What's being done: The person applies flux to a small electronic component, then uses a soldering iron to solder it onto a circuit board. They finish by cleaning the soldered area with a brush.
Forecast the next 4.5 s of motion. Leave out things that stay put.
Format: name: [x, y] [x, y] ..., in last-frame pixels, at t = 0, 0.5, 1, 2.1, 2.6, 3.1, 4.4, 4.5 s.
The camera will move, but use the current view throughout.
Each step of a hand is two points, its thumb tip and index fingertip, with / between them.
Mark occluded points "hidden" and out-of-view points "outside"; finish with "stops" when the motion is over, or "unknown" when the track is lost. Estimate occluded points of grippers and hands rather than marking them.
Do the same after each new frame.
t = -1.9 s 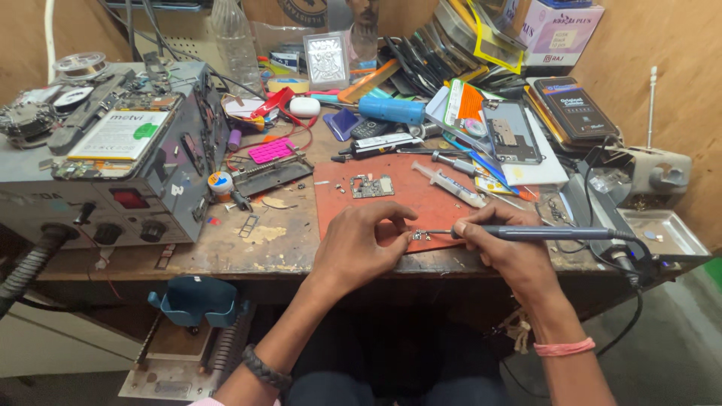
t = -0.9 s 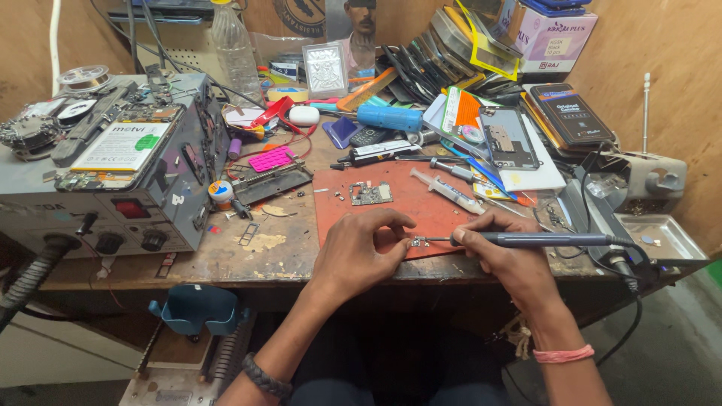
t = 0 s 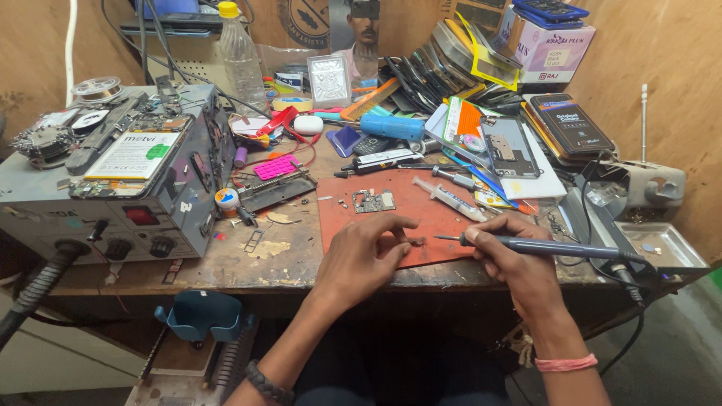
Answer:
blue-grey soldering iron: [532, 247] [534, 250] [532, 246] [562, 262] outside [713, 176] [691, 194] [691, 194]
left hand: [407, 247]/[412, 225] [403, 244]/[401, 231] [407, 253]/[414, 226] [412, 251]/[404, 249] stops
right hand: [471, 233]/[473, 232] [475, 231]/[474, 229] [478, 230]/[474, 224] [497, 237]/[497, 225] outside/[721, 202] [658, 171]/[666, 182] [498, 178]/[504, 177] [498, 174]/[509, 174]

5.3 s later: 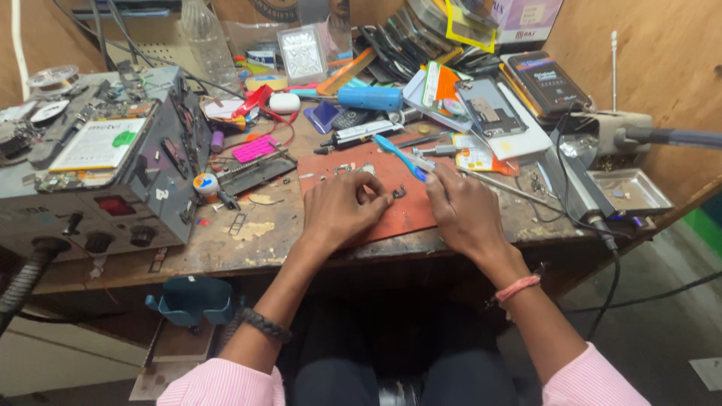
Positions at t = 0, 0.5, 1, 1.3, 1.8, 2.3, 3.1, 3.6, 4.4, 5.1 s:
small electronic component board: [398, 193] [399, 193] [395, 189] [385, 179] [381, 180] [380, 182] [377, 186] [375, 182] [380, 180] [383, 191]
blue toothbrush: [415, 169] [429, 153] [424, 194] [403, 168] [416, 178] [412, 182] [407, 193] [395, 184] [400, 182] [396, 195]
left hand: [389, 201]/[377, 198] [389, 199]/[383, 192] [384, 198]/[377, 192] [375, 186]/[370, 181] [375, 189]/[370, 182] [376, 187]/[366, 179] [373, 189]/[364, 188] [377, 193]/[366, 197] stops
right hand: [430, 175]/[432, 180] [441, 169]/[441, 158] [434, 196]/[429, 182] [408, 168]/[410, 164] [422, 194]/[412, 175] [416, 194]/[411, 178] [406, 199]/[401, 186] [402, 196]/[394, 178] [403, 190]/[401, 180] [411, 223]/[400, 196]

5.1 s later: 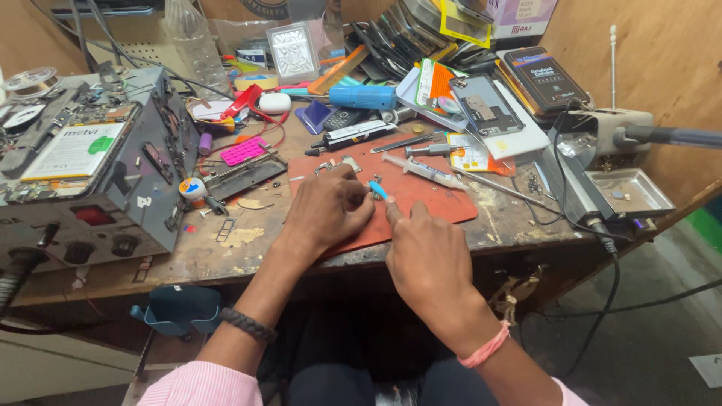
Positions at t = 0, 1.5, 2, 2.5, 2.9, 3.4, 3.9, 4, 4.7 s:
blue toothbrush: [388, 201] [392, 184] [390, 189] [390, 187] [391, 194] [426, 188] [406, 179] [404, 180] [409, 181]
left hand: [371, 199]/[362, 200] [371, 198]/[359, 199] [368, 199]/[356, 202] [368, 200]/[359, 200] [368, 199]/[357, 201] [371, 197]/[364, 192] [365, 192]/[359, 186] [357, 187]/[355, 178] [361, 199]/[359, 190]
right hand: [404, 229]/[393, 200] [402, 206]/[392, 179] [401, 215]/[394, 186] [398, 213]/[390, 180] [397, 230]/[393, 195] [428, 195]/[425, 182] [404, 181]/[407, 172] [402, 184]/[403, 169] [406, 185]/[402, 166]

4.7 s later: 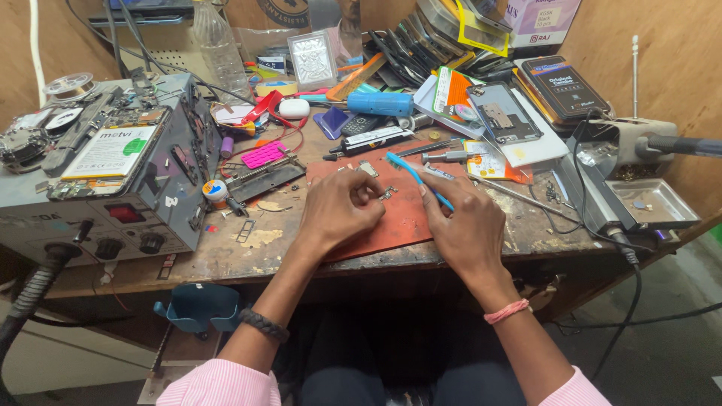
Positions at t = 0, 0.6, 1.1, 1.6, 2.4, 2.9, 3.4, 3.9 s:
blue toothbrush: [426, 186] [417, 197] [421, 199] [417, 200] [416, 201] [415, 209] [413, 197] [406, 204]
right hand: [423, 190]/[420, 171] [417, 203]/[417, 189] [418, 205]/[419, 195] [413, 203]/[414, 198] [417, 208]/[419, 204] [417, 217]/[419, 212] [414, 208]/[415, 201] [410, 211]/[414, 208]

